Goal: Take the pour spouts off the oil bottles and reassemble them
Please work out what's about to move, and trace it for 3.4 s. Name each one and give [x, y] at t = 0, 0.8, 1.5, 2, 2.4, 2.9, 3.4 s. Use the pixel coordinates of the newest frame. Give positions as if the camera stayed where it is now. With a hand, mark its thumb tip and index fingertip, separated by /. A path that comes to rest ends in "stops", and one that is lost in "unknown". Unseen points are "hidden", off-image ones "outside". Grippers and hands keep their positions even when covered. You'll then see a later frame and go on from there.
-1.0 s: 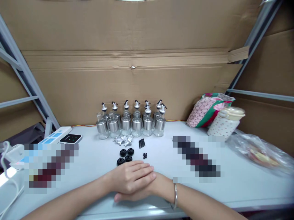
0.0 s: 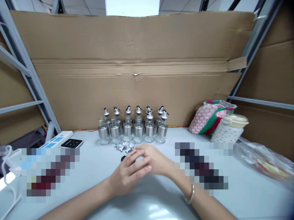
glass oil bottle with steel sleeve: [149, 131] [151, 130] [151, 139] [147, 147] [147, 147] [147, 152] [153, 149]
silver pour spout: [149, 116] [153, 114] [149, 110] [147, 119] [148, 118] [152, 119] [160, 120]
left hand: [140, 177]/[152, 170] [147, 194]/[157, 192] [159, 145]/[155, 134] [153, 145]/[151, 138] [153, 145]/[150, 139] [148, 145]/[156, 140] [164, 150]/[150, 135]
right hand: [132, 153]/[133, 146] [149, 114]/[150, 114] [136, 109]/[142, 124] [138, 114]/[143, 122] [137, 111]/[142, 124] [148, 103]/[153, 120] [148, 125]/[153, 128]

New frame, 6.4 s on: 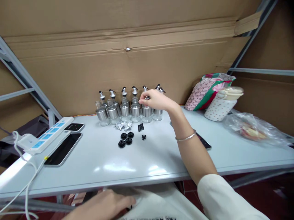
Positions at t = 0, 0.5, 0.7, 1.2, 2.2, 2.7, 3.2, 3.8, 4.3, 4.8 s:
silver pour spout: [147, 98] [146, 120] [148, 120] [153, 120] [153, 125] hidden hidden [153, 120] [134, 133] [137, 137]
thin black spout tube: hidden [131, 125] [133, 124] [147, 125] [148, 127] [145, 126] [144, 127] [141, 127] stops
right hand: [140, 104]/[140, 106] [134, 125]/[135, 126] [136, 124]/[136, 123] [149, 122]/[149, 123] [154, 125]/[148, 126] [149, 127]/[144, 127] [147, 128]/[144, 128] [141, 118]/[145, 124] [134, 129]/[134, 130] [139, 126]/[145, 133]

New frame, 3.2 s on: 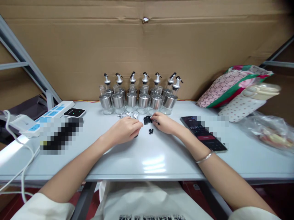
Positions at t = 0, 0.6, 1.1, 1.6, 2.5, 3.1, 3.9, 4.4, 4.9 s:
silver pour spout: hidden [166, 114] [144, 126] [148, 132] [137, 118] [132, 114] [134, 116] stops
small black spout cap: hidden hidden hidden [156, 126] [152, 120] [151, 129] [151, 130] [151, 131] [149, 132]
round black spout stopper: hidden hidden [140, 131] [145, 135] [135, 122] [130, 118] [132, 120] stops
left hand: [139, 127]/[138, 130] [145, 129]/[145, 129] [148, 131]/[141, 131] [151, 136]/[143, 131] [142, 124]/[138, 120] [136, 118]/[131, 115] [137, 121]/[134, 116] stops
right hand: [154, 121]/[150, 121] [153, 110]/[156, 118] [147, 122]/[144, 123] [153, 119]/[157, 128] [150, 118]/[152, 120] [151, 126]/[151, 129] [151, 127]/[149, 131] [151, 137]/[147, 130] [149, 134]/[147, 135]

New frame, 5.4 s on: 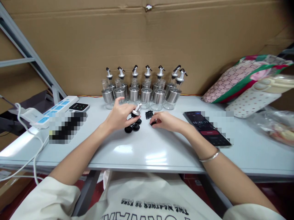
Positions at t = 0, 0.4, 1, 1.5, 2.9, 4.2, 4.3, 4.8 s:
silver pour spout: [137, 111] [137, 111] [142, 117] [145, 118] [145, 113] [141, 110] [139, 111] [137, 110]
round black spout stopper: [135, 115] [135, 115] [138, 121] [147, 121] [151, 113] [147, 110] [145, 111] [143, 110]
left hand: [139, 115]/[136, 112] [140, 117]/[136, 113] [145, 128]/[137, 120] [141, 118]/[144, 117] [143, 116]/[143, 112] [137, 108]/[131, 116] [136, 105]/[127, 117] [134, 104]/[124, 117]
right hand: [153, 125]/[150, 125] [161, 122]/[154, 121] [147, 116]/[144, 114] [149, 117]/[143, 119] [151, 113]/[148, 112] [145, 112]/[144, 110] [144, 113]/[142, 110] [145, 113]/[141, 108]

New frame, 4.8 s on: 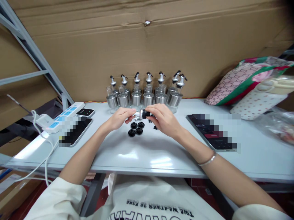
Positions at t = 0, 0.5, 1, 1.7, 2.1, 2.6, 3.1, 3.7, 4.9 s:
silver pour spout: [139, 114] [125, 107] [131, 106] [129, 108] [128, 111] [130, 113] [130, 113] [130, 113] hidden
round black spout stopper: [146, 114] [162, 102] [155, 107] [150, 113] [150, 114] [150, 115] [148, 117] [147, 130] [142, 129]
left hand: [137, 109]/[128, 121] [123, 104]/[118, 112] [130, 109]/[129, 107] [129, 109]/[128, 106] [128, 110]/[129, 107] [124, 113]/[126, 108] [128, 110]/[131, 109] [145, 138]/[146, 127] [145, 131]/[143, 128]
right hand: [147, 117]/[143, 113] [163, 107]/[160, 102] [158, 110]/[154, 106] [153, 115]/[150, 112] [152, 117]/[149, 113] [152, 117]/[149, 114] [151, 119]/[145, 116] [150, 130]/[144, 129] [147, 119]/[146, 120]

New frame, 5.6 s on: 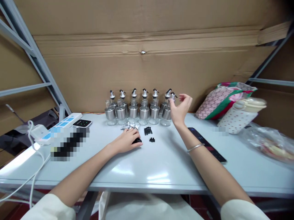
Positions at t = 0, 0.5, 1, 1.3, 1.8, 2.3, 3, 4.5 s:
glass oil bottle with steel sleeve: [167, 113] [167, 118] [169, 129] [171, 143] [150, 153] [148, 161] [150, 158] [149, 152]
silver pour spout: [172, 98] [174, 101] [174, 107] [167, 116] [157, 123] [157, 126] [153, 124] [145, 118]
left hand: [142, 144]/[140, 141] [143, 144]/[141, 141] [150, 151]/[152, 138] [158, 165]/[157, 133] [155, 166]/[159, 159] [146, 176]/[158, 168] [150, 172]/[161, 163] [153, 164]/[159, 157]
right hand: [171, 100]/[176, 96] [166, 103]/[172, 99] [165, 110]/[168, 112] [155, 114]/[163, 121] [150, 117]/[154, 127] [154, 114]/[159, 134] [156, 110]/[149, 130] [148, 114]/[142, 125]

